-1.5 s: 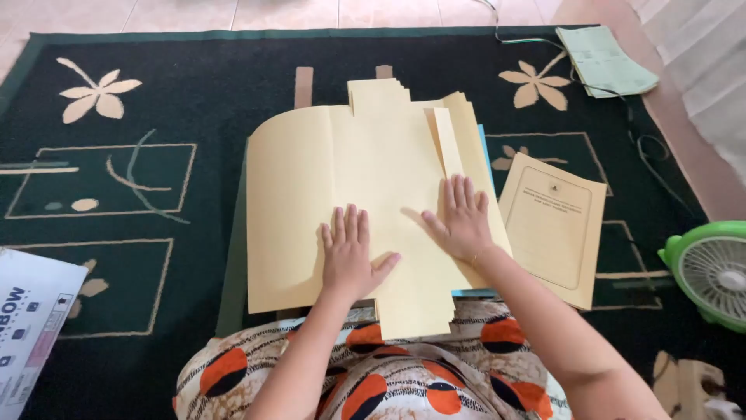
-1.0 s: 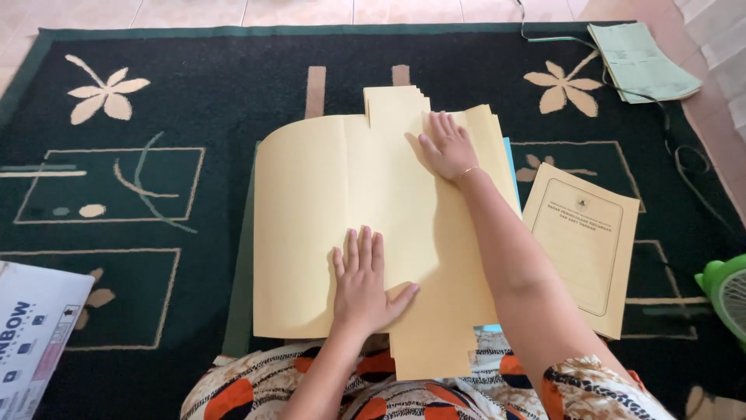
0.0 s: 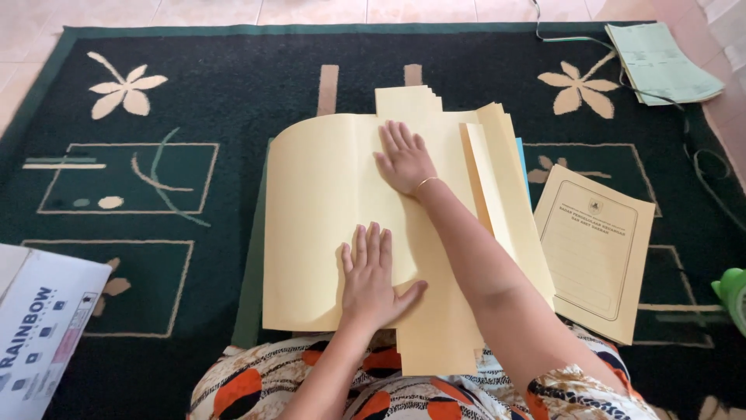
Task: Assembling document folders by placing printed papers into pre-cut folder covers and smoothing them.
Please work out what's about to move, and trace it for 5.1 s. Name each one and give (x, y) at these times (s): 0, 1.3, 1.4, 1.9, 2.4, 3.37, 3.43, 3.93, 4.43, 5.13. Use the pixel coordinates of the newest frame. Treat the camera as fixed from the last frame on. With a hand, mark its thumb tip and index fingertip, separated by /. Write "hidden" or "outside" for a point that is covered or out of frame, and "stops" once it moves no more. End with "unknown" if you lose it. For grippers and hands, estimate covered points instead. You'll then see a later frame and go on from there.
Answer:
yellow printed paper folder: (396, 216) (398, 226) (397, 226) (402, 222) (401, 229) (397, 221) (397, 223) (406, 229) (427, 231) (423, 221)
left hand: (425, 283)/(387, 234) (399, 262)/(385, 230) (399, 262)/(385, 230) (395, 255)/(392, 234) (392, 257)/(389, 235) (299, 255)/(284, 269) (301, 254)/(288, 268) (353, 268)/(333, 241) (439, 296)/(430, 270) (422, 277)/(389, 234)
right hand: (377, 156)/(383, 130) (436, 389)/(440, 315) (435, 386)/(440, 319) (441, 285)/(438, 262) (404, 296)/(410, 259) (451, 264)/(480, 234) (451, 264)/(480, 234) (451, 265)/(480, 235) (523, 249)/(506, 234) (429, 247)/(450, 210)

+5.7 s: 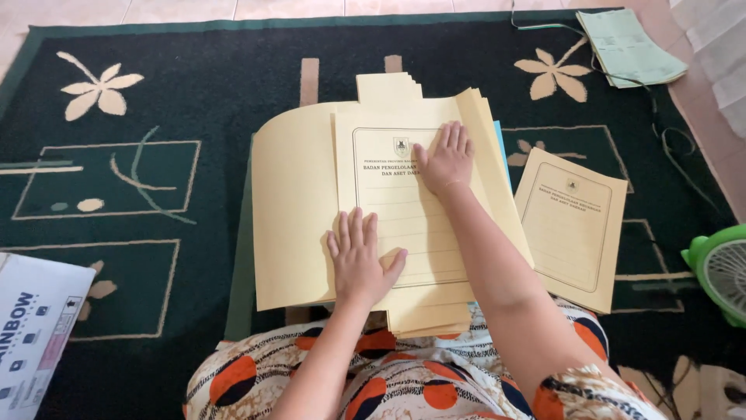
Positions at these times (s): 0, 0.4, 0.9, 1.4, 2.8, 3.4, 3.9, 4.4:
right hand: (417, 141)/(447, 127) (432, 230)/(462, 202) (410, 246)/(415, 213) (408, 129)/(426, 108) (401, 264)/(408, 228) (418, 137)/(439, 117) (430, 206)/(451, 179) (423, 261)/(430, 223)

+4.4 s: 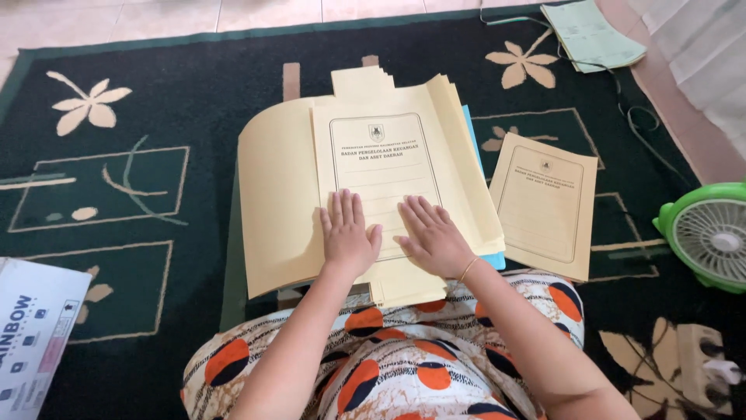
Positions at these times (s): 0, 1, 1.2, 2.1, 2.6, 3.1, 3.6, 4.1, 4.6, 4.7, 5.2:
left hand: (377, 225)/(355, 198) (359, 166)/(330, 146) (373, 214)/(339, 189) (370, 142)/(356, 118) (347, 163)/(323, 143) (373, 243)/(354, 216) (386, 183)/(373, 157) (352, 125)/(331, 106) (362, 199)/(336, 175) (366, 218)/(341, 192) (389, 222)/(377, 194)
right hand: (399, 236)/(404, 202) (394, 227)/(411, 190) stops

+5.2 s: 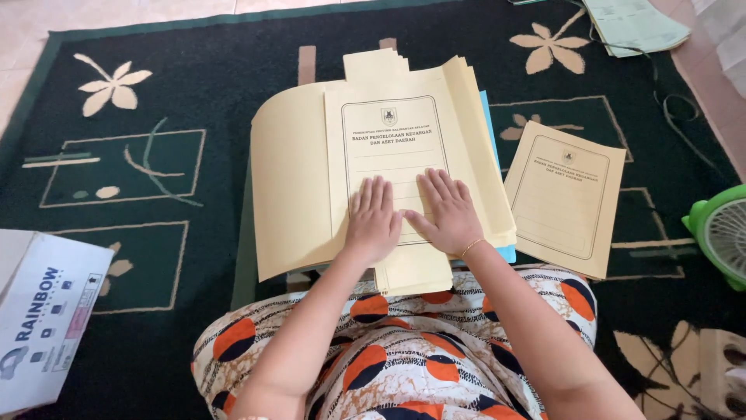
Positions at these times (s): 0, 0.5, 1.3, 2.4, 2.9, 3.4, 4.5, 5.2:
yellow printed paper folder: (396, 167) (395, 173) (396, 168) (395, 175) (395, 174) (402, 191) (571, 212) (556, 198)
left hand: (397, 211)/(386, 183) (380, 123)/(365, 99) (373, 212)/(351, 185) (369, 114)/(349, 95) (377, 204)/(350, 180) (363, 271)/(328, 247) (529, 248)/(518, 230) (479, 231)/(470, 200)
right hand: (405, 214)/(422, 178) (404, 215)/(421, 180) (405, 216)/(421, 181) (417, 209)/(422, 183) (425, 210)/(425, 195) (457, 245)/(475, 228) (611, 270)/(633, 269) (553, 254)/(564, 241)

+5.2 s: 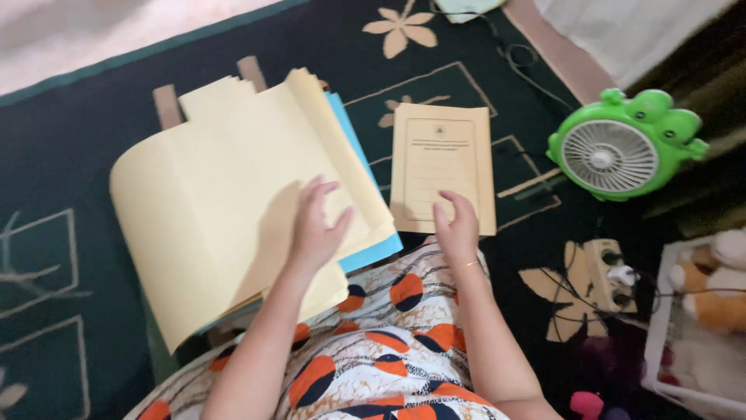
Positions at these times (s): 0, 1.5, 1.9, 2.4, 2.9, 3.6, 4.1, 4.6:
yellow printed paper folder: (251, 204) (240, 212) (247, 208) (233, 204) (235, 207) (235, 193) stops
left hand: (351, 212)/(334, 187) (274, 233)/(233, 214) (273, 230)/(232, 213) (270, 224)/(227, 205) (268, 222)/(226, 204) (239, 212)/(220, 195) (252, 215)/(223, 194) (250, 213)/(221, 193)
right hand: (435, 209)/(440, 194) (285, 173)/(299, 143) (266, 127)/(286, 102) (315, 213)/(328, 177) (333, 279)/(341, 222) (267, 232)/(267, 202) (235, 135)/(244, 97) (230, 120)/(233, 102)

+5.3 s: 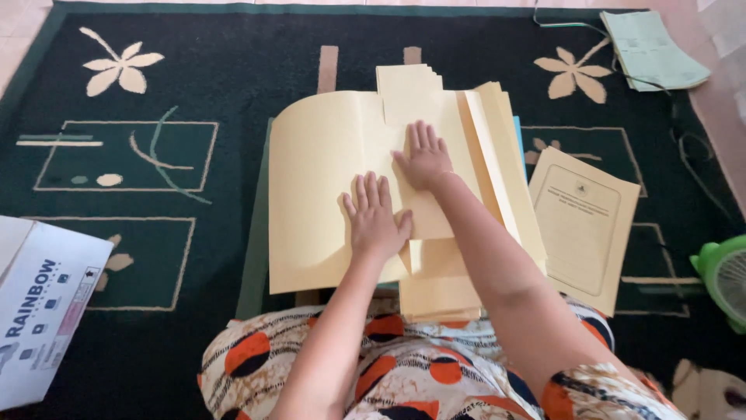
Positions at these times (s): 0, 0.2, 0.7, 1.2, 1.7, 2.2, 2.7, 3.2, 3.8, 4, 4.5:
yellow printed paper folder: (394, 187) (392, 191) (399, 197) (400, 192) (404, 192) (433, 196) (433, 205) (429, 209) (429, 207) (430, 202) (431, 199)
left hand: (408, 215)/(383, 181) (383, 206)/(371, 184) (292, 230)/(288, 245) (334, 230)/(298, 237) (397, 234)/(331, 205) (448, 273)/(441, 245) (434, 269)/(402, 226) (436, 258)/(403, 219) (437, 251)/(402, 215) (434, 248)/(400, 212) (424, 243)/(399, 209)
right hand: (396, 155)/(413, 129) (434, 189)/(429, 179) (479, 234)/(489, 209) (470, 228)/(484, 204) (467, 228)/(480, 203) (483, 246)/(504, 207) (469, 236)/(477, 207) (434, 220)/(449, 189) (453, 154)/(476, 140) (461, 204)/(488, 184) (436, 232)/(445, 202)

